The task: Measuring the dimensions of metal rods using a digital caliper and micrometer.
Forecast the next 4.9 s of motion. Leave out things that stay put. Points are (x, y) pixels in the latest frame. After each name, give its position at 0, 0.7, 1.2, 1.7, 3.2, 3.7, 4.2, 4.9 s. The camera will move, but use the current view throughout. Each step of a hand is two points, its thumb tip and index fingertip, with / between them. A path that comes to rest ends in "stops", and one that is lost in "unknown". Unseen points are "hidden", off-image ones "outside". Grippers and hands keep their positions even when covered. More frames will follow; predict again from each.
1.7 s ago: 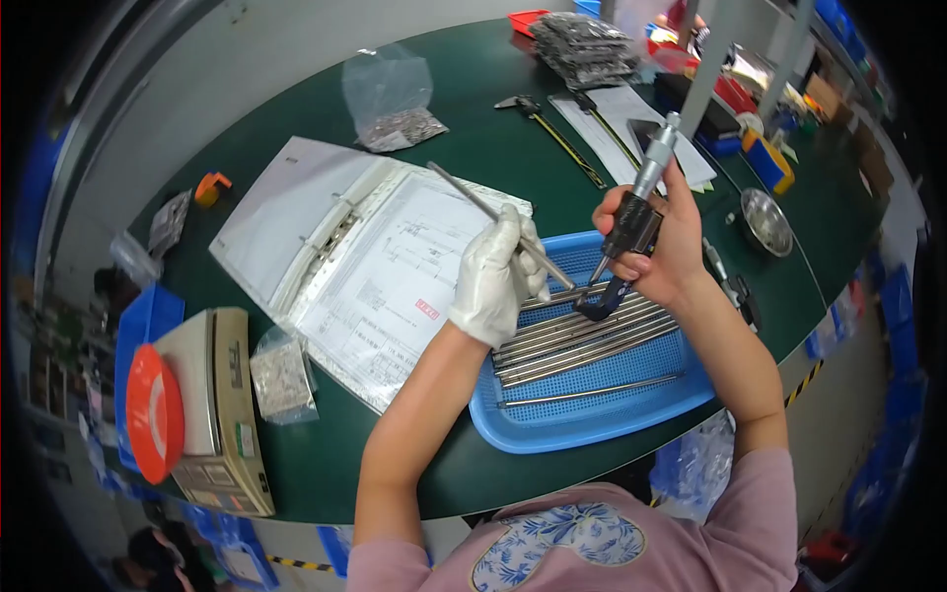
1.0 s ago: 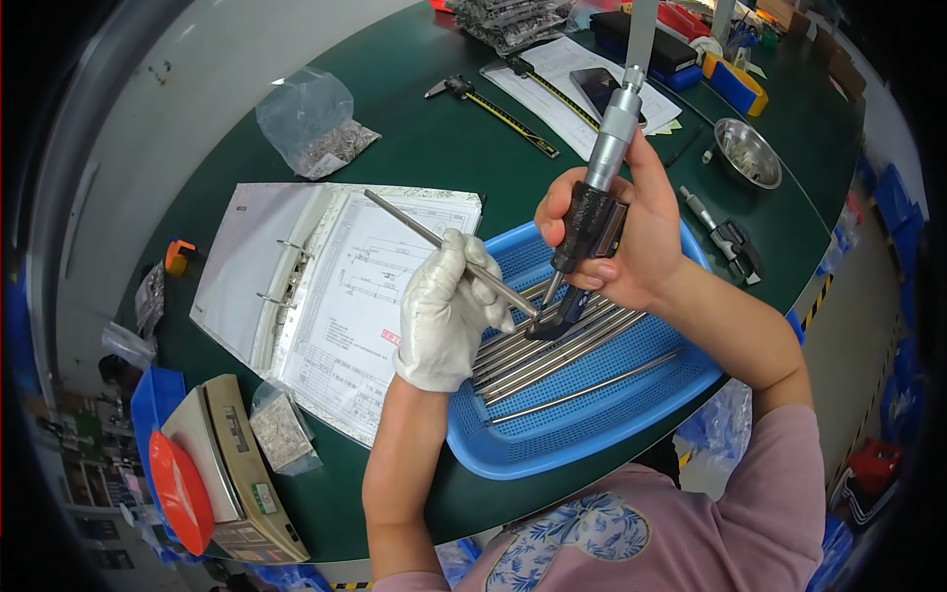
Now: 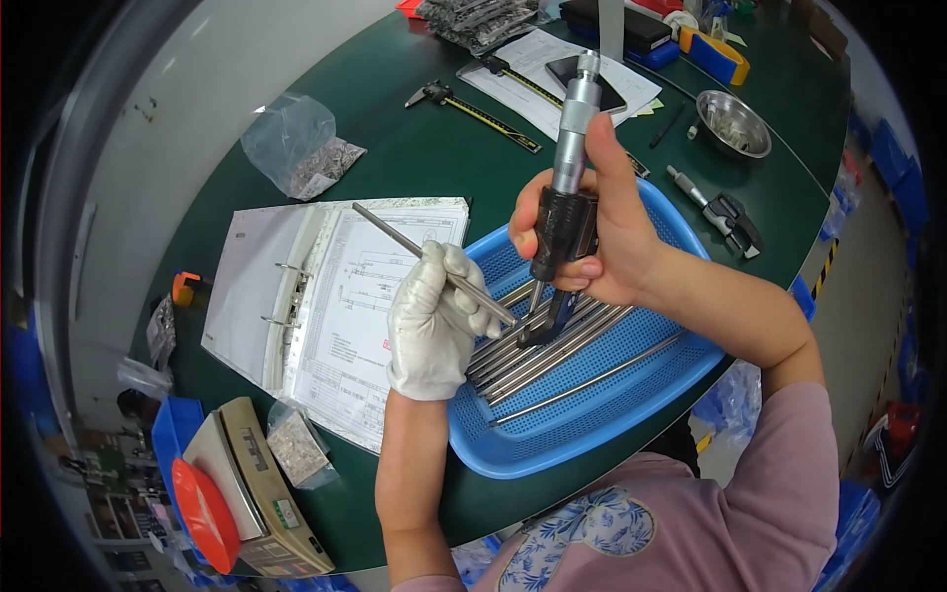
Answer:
black and silver digital micrometer: (565, 225) (568, 228) (565, 227) (564, 229) (566, 236) (567, 232) (566, 236) (588, 237)
left hand: (419, 246)/(457, 271) (425, 247)/(463, 273) (425, 247)/(466, 272) (429, 248)/(469, 271) (425, 249)/(463, 266) (433, 254)/(464, 268) (427, 252)/(463, 272) (432, 241)/(484, 274)
right hand: (599, 109)/(527, 227) (615, 114)/(533, 224) (605, 115)/(521, 222) (612, 116)/(527, 227) (617, 111)/(529, 225) (594, 132)/(540, 213) (613, 118)/(525, 222) (659, 121)/(561, 231)

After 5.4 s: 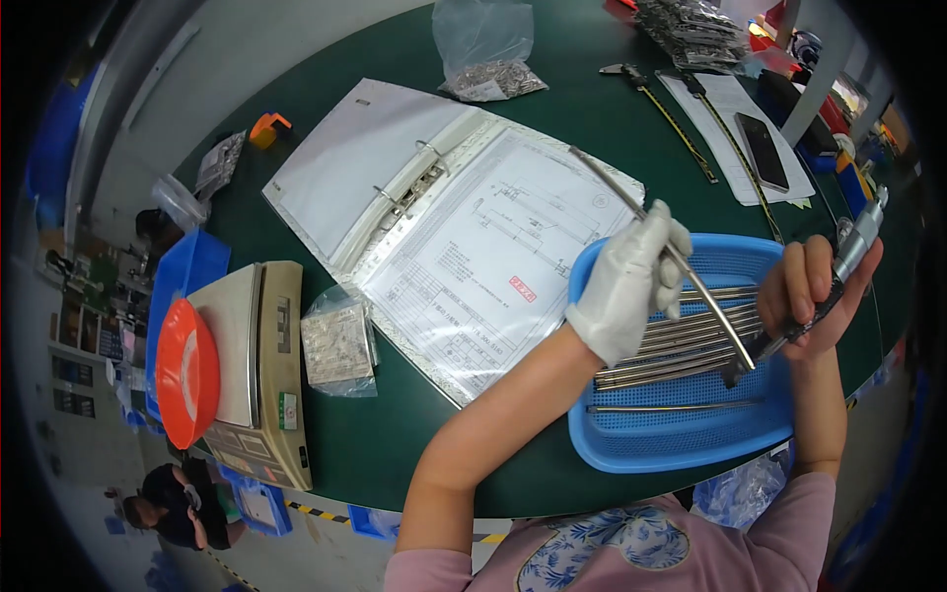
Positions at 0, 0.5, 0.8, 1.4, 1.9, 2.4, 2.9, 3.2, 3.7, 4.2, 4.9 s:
black and silver digital micrometer: (829, 289) (816, 222) (824, 236) (802, 297) (796, 301) (794, 301) (803, 304) (799, 299) stops
steel rod: (666, 249) (610, 211) (692, 257) (657, 257) (652, 260) (654, 261) (654, 260) (655, 259) (655, 260) hidden hidden
left hand: (658, 202)/(684, 251) (645, 179)/(689, 193) (714, 222)/(710, 220) (691, 248)/(668, 243) stops
right hand: (871, 244)/(818, 299) (849, 193)/(805, 180) (852, 199)/(812, 199) (848, 223)/(799, 273) (841, 221)/(786, 274) (836, 219)/(783, 280) (864, 242)/(792, 285) (863, 233)/(791, 280) (860, 232)/(795, 272) (865, 234)/(794, 275) (854, 226)/(786, 269)

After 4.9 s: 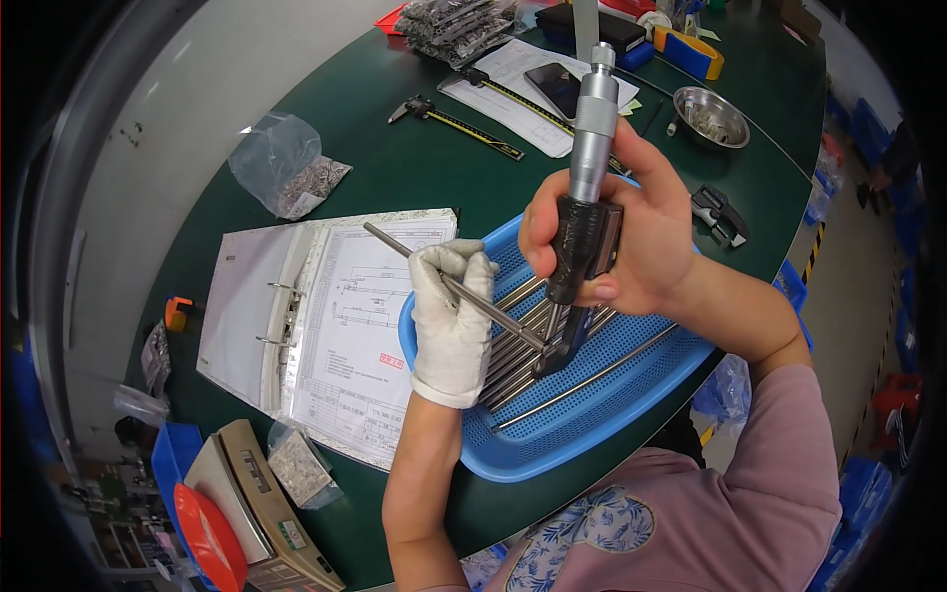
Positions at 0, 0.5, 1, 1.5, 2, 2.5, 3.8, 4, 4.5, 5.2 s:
right hand: (626, 107)/(541, 230) (638, 99)/(541, 228) (629, 104)/(543, 227) (631, 104)/(542, 230) (633, 104)/(547, 231) (634, 98)/(538, 228) (614, 110)/(525, 240) (614, 117)/(524, 250) (623, 114)/(529, 243) (603, 115)/(525, 221)

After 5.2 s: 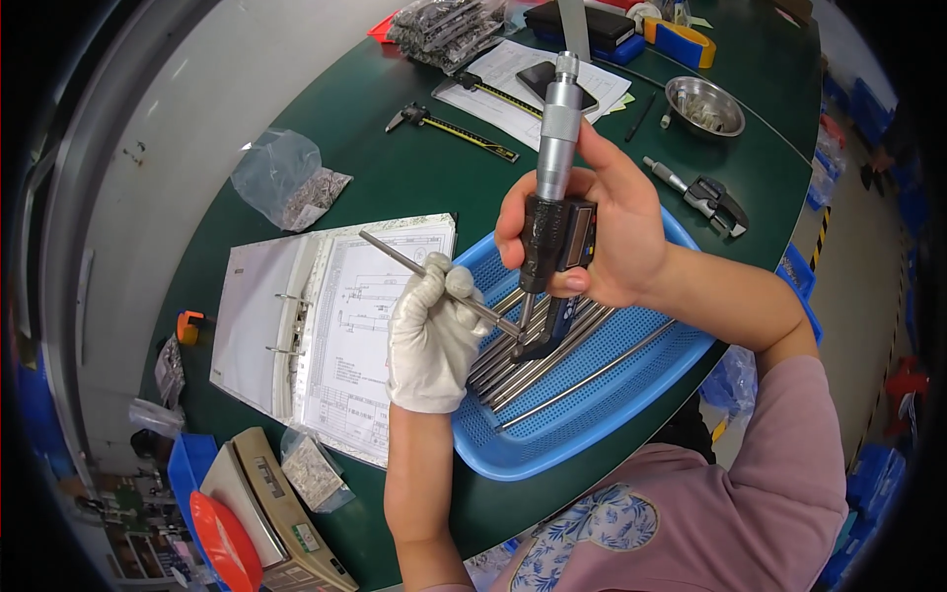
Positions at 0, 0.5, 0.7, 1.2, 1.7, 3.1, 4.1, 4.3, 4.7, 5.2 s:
black and silver digital micrometer: (556, 237) (556, 236) (556, 237) (554, 242) (553, 243) (552, 241) (535, 252) (520, 248) (514, 260) (551, 244)
left hand: (430, 271)/(438, 267) (431, 273)/(439, 265) (430, 274)/(440, 264) (428, 273)/(438, 263) (426, 269)/(438, 263) (442, 272)/(462, 267) (434, 284)/(448, 276) (429, 287)/(447, 276) (425, 295)/(447, 274) (441, 277)/(461, 274)
right hand: (584, 114)/(510, 225) (587, 113)/(510, 228) (590, 108)/(512, 225) (589, 108)/(504, 231) (594, 112)/(497, 236) (589, 111)/(516, 231) (565, 136)/(491, 242) (538, 138)/(478, 245) (538, 138)/(472, 254) (586, 120)/(515, 231)

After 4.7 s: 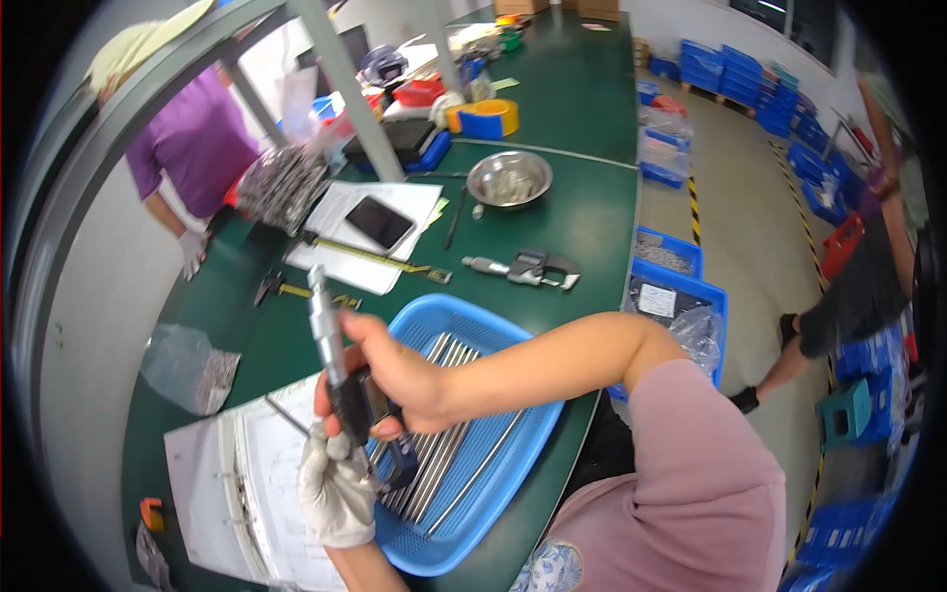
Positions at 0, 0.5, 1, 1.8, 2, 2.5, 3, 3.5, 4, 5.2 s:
black and silver digital micrometer: (358, 406) (377, 387) (370, 394) (376, 382) (379, 380) (377, 387) (372, 392) (371, 395) (374, 384) (386, 307)
steel rod: (326, 447) (336, 439) (335, 437) (339, 436) (339, 435) (340, 437) (340, 436) (340, 438) (328, 439) (401, 415)
left hand: (314, 447)/(326, 425) (318, 431)/(333, 423) (320, 434)/(334, 424) (320, 428)/(336, 426) (319, 426)/(336, 426) (321, 426)/(339, 424) (323, 428)/(340, 423) (325, 433)/(340, 422) (312, 431)/(323, 428) (404, 423)/(403, 424)
right hand: (344, 300)/(327, 410) (370, 274)/(344, 388) (373, 275)/(336, 399) (375, 272)/(339, 386) (380, 268)/(341, 383) (374, 272)/(340, 391) (370, 272)/(334, 397) (356, 289)/(336, 404) (363, 280)/(335, 393) (409, 215)/(342, 295)

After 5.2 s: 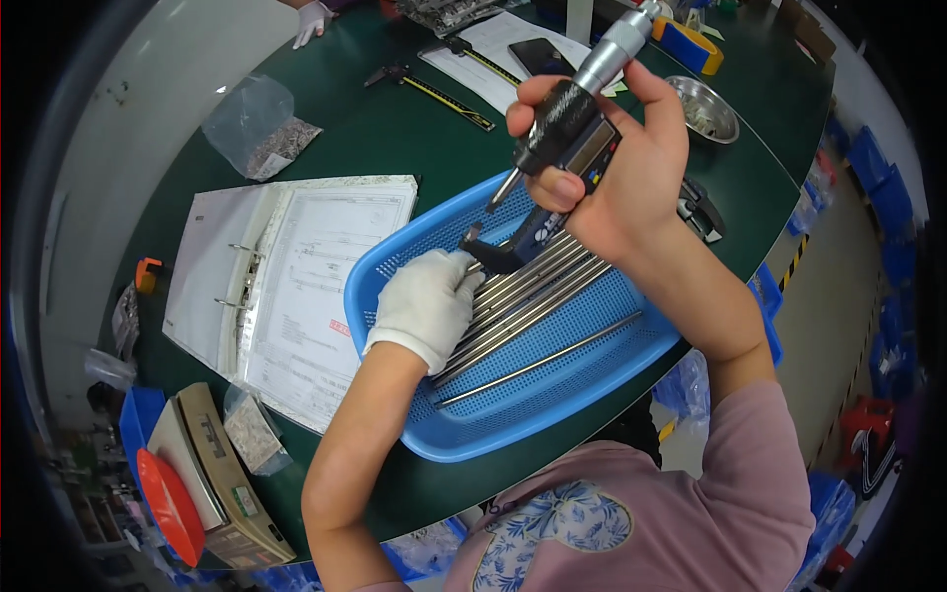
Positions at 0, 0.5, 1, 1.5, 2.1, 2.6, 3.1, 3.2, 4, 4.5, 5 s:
black and silver digital micrometer: (567, 136) (563, 112) (553, 100) (589, 85) (613, 81) (627, 75) (609, 88) (613, 88) (628, 80) (631, 121) (655, 432)
steel rod: hidden (475, 266) (477, 286) (389, 373) (452, 257) (497, 268) (485, 279) (485, 279) hidden hidden hidden
steel rod: hidden hidden hidden hidden hidden hidden (532, 320) (534, 319) (538, 301) (458, 277) (469, 282)
left hand: (474, 277)/(468, 277) (469, 280)/(460, 272) (469, 291)/(469, 283) (355, 381)/(408, 362) (481, 265)/(463, 267) (533, 254)/(511, 249) (530, 325)/(525, 322) (536, 328)/(534, 325) (534, 304)/(526, 300) (450, 248)/(459, 270) (469, 252)/(473, 283)
right hand: (643, 65)/(525, 94) (637, 44)/(531, 60) (618, 42)/(525, 52) (671, 31)/(571, 26) (708, 46)/(607, 24) (720, 72)/(631, 33) (697, 56)/(596, 26) (695, 55)/(596, 32) (699, 49)/(611, 28) (673, 65)/(584, 42) (817, 452)/(752, 522)

